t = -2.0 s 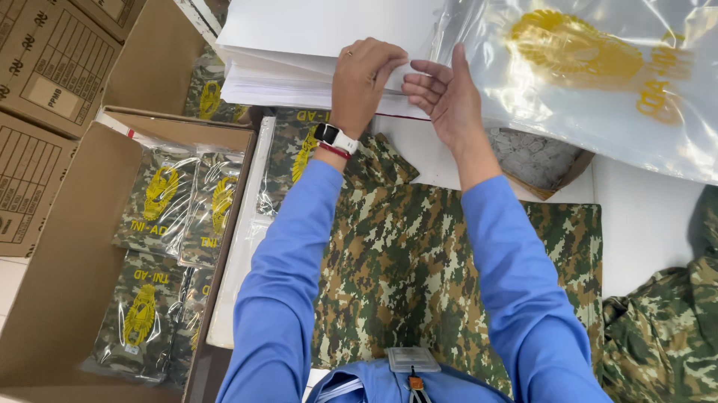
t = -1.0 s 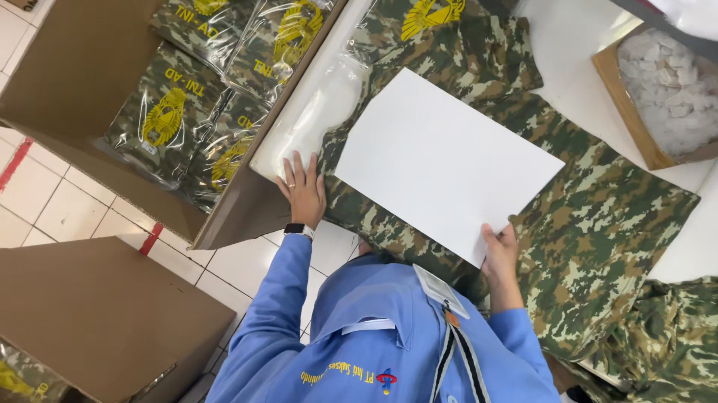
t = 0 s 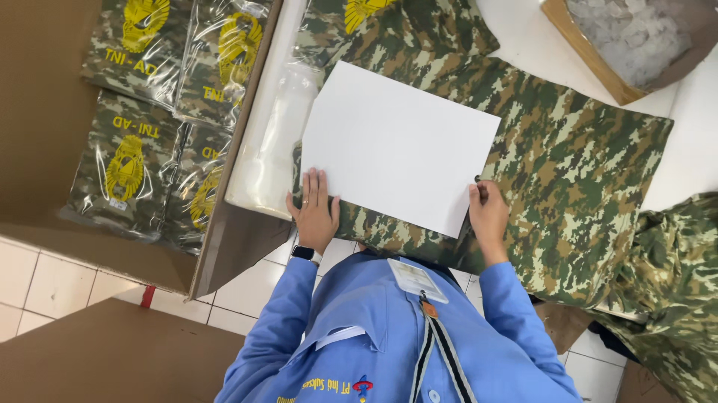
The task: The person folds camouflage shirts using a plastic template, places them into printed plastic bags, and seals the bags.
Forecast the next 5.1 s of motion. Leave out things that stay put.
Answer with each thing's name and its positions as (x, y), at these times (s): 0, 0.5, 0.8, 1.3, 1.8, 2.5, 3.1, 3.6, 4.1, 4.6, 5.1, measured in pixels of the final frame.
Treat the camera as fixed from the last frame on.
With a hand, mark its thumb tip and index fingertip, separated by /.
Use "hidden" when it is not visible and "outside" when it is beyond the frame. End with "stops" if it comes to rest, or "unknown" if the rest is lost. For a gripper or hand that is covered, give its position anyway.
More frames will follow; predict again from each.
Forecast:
camouflage T-shirt: (510, 168) (510, 168) (505, 165) (504, 182) (485, 184) (487, 193) (485, 187) (480, 183) (477, 190) (472, 202) (472, 171)
white folding insert sheet: (398, 147) (399, 156) (320, 112) stops
left hand: (336, 196)/(322, 172) (355, 87)/(346, 64) (390, 26)/(370, 13) (346, 103)/(345, 94) (334, 134)/(342, 129) (361, 91)/(357, 70) (353, 100)/(341, 73) (361, 192)/(354, 173) (313, 220)/(286, 209) (319, 236)/(327, 254) (342, 122)/(359, 132)
right hand: (473, 188)/(476, 188) (528, 151)/(532, 156) (649, 126)/(661, 119) (668, 218)/(670, 207) (456, 118)/(472, 98) (646, 184)/(650, 187) (642, 175)/(659, 175) (584, 303)/(610, 320) (573, 304)/(584, 306) (632, 316)/(641, 311) (614, 239)/(646, 237)

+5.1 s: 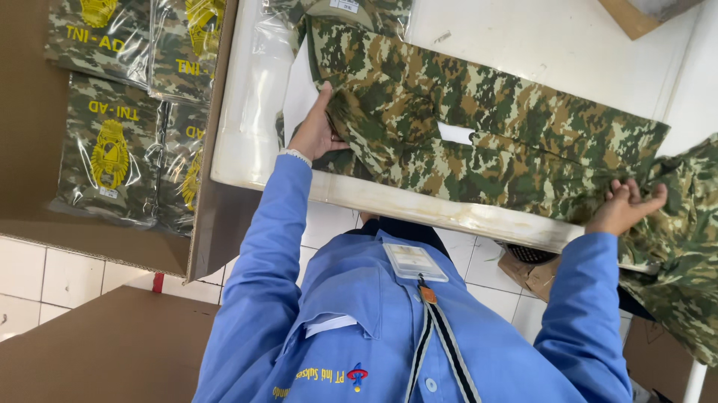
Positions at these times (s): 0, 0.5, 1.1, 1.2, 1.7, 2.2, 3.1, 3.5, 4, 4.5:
camouflage T-shirt: (471, 129) (445, 117) (427, 125) (425, 128) (418, 131) (436, 120) (440, 104) (429, 118) (410, 103) (429, 99)
small clear plastic clip: hidden hidden hidden hidden hidden hidden hidden (401, 33) (320, 103) (314, 100)
left hand: (324, 81)/(346, 94) (316, 141)/(301, 128) (309, 109)/(300, 102) (314, 92)/(306, 86) (319, 106)/(319, 102) (322, 108)/(308, 99) (319, 104)/(307, 100) (319, 109)/(310, 104) stops
right hand: (627, 191)/(661, 186) (414, 57)/(413, 51) (390, 65)/(383, 44) (356, 85)/(346, 78) (336, 91)/(337, 89) (395, 78)/(402, 70) outside (391, 36)/(389, 20) (321, 95)/(316, 95) (315, 92)/(305, 97)

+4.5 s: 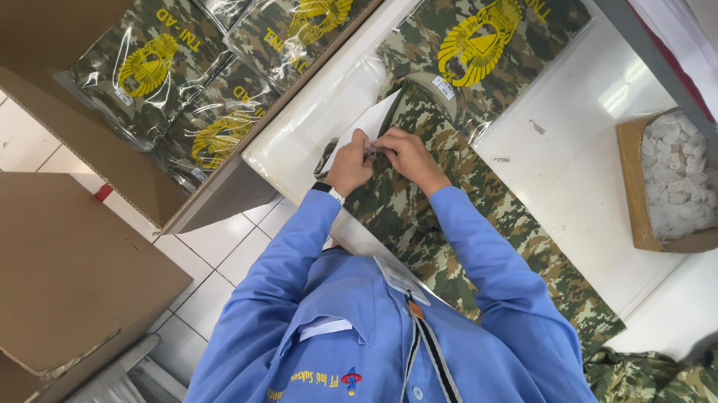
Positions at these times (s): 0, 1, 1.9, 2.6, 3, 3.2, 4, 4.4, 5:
camouflage T-shirt: (471, 213) (475, 217) (482, 248) (486, 246) (480, 239) (508, 280) (473, 250) (472, 274) (475, 273)
white folding insert sheet: (372, 119) (372, 119) (372, 119) (372, 119) (372, 119) (372, 119) (412, 158) (494, 186) (503, 195)
left hand: (370, 156)/(367, 148) (389, 164)/(379, 145) (367, 155)/(359, 156) (452, 239)/(459, 231) (472, 256)/(491, 247) (488, 289)/(500, 278) (423, 255)/(410, 237) (448, 216)/(433, 203) (482, 192)/(470, 200)
right hand: (383, 148)/(372, 148) (391, 158)/(392, 150) (429, 209)/(438, 191) (567, 342)/(575, 347) (595, 341)/(606, 344) outside (521, 210)/(523, 189) (495, 313)/(508, 307) (556, 257)/(562, 267)

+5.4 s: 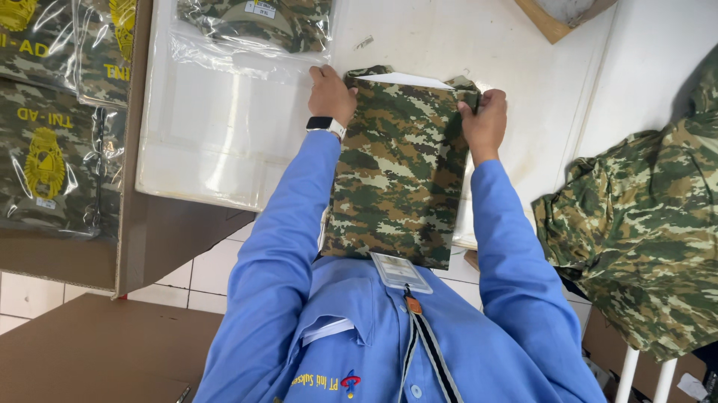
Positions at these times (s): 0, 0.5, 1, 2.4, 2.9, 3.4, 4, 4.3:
camouflage T-shirt: (398, 168) (402, 170) (480, 22) (416, 128) stops
white folding insert sheet: (404, 79) (409, 79) (496, 69) hidden hidden hidden hidden hidden
left hand: (355, 89)/(327, 72) (365, 93)/(350, 81) (355, 25)/(376, 14) (340, 197)/(353, 183) stops
right hand: (463, 104)/(483, 98) (465, 102)/(471, 97) (594, 81)/(613, 83) (358, 67)/(368, 58) (432, 73)/(429, 69) (452, 282)/(450, 272) outside outside

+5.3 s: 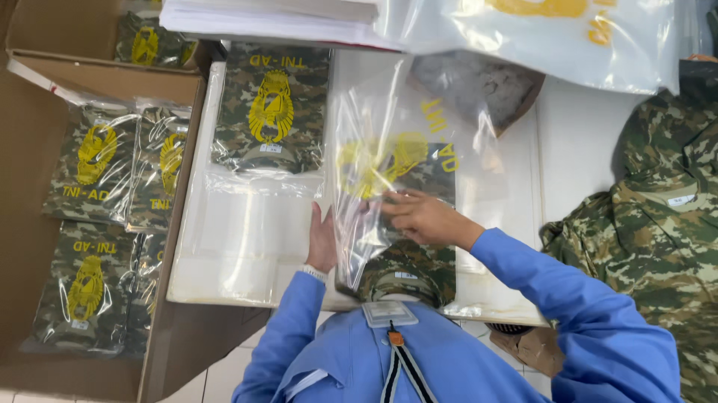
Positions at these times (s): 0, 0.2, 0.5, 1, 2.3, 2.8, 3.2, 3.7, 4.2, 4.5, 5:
clear plastic bag with yellow print: (409, 168) (404, 223) (395, 227) (387, 247) (274, 242) (330, 227) (259, 139) (363, 100) (400, 110) (404, 108) (405, 117)
left hand: (315, 204)/(347, 193) (282, 214)/(323, 202) (313, 247)/(313, 241) (341, 265)/(340, 268) (211, 239)/(216, 226) (278, 252)/(273, 241) (193, 127)/(194, 76) (331, 144)/(333, 137) (364, 150)/(359, 139) (365, 134)/(363, 128) (361, 138)/(357, 133)
right hand: (403, 228)/(403, 228) (422, 272)/(412, 271) (420, 285)/(423, 279) (323, 258)/(330, 243) (317, 248)/(321, 246) (406, 229)/(401, 222) (354, 99)/(344, 94) (434, 128)/(439, 122) (461, 141)/(463, 143) (468, 152)/(468, 152) (465, 200)/(463, 193)

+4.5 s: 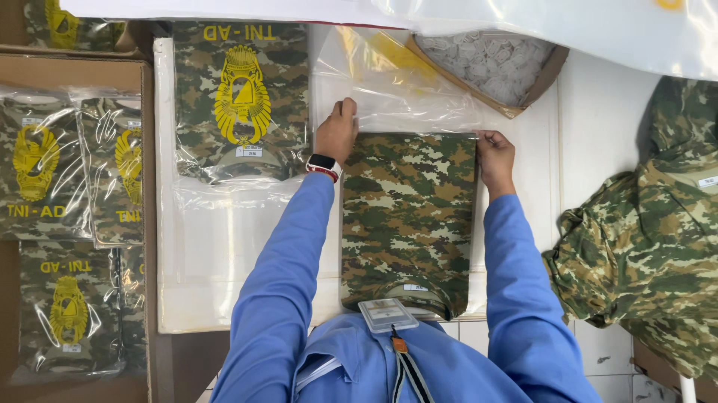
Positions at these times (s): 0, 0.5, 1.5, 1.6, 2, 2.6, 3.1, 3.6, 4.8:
camouflage T-shirt: (406, 222) (406, 222) (411, 217) (409, 215) (398, 217) (399, 231) (404, 234) (391, 208) (239, 100)
clear plastic bag with yellow print: (398, 84) (401, 95) (386, 90) (384, 90) (384, 93) (400, 137) (405, 229) (390, 222) (234, 116)
left hand: (354, 120)/(351, 114) (349, 126)/(345, 121) (337, 144)/(333, 143) (338, 154)/(334, 152) (332, 161)/(322, 145) (335, 190)/(327, 194) (319, 303)/(317, 307) (312, 301)/(307, 302) (242, 304)/(242, 290)
right hand: (475, 132)/(475, 132) (472, 187)/(469, 180) (341, 182)/(346, 186) (346, 175)/(344, 178) (419, 160)/(465, 138) (460, 213)/(467, 212) (444, 341)/(456, 342) (437, 334)/(443, 331) (274, 131)/(308, 121)

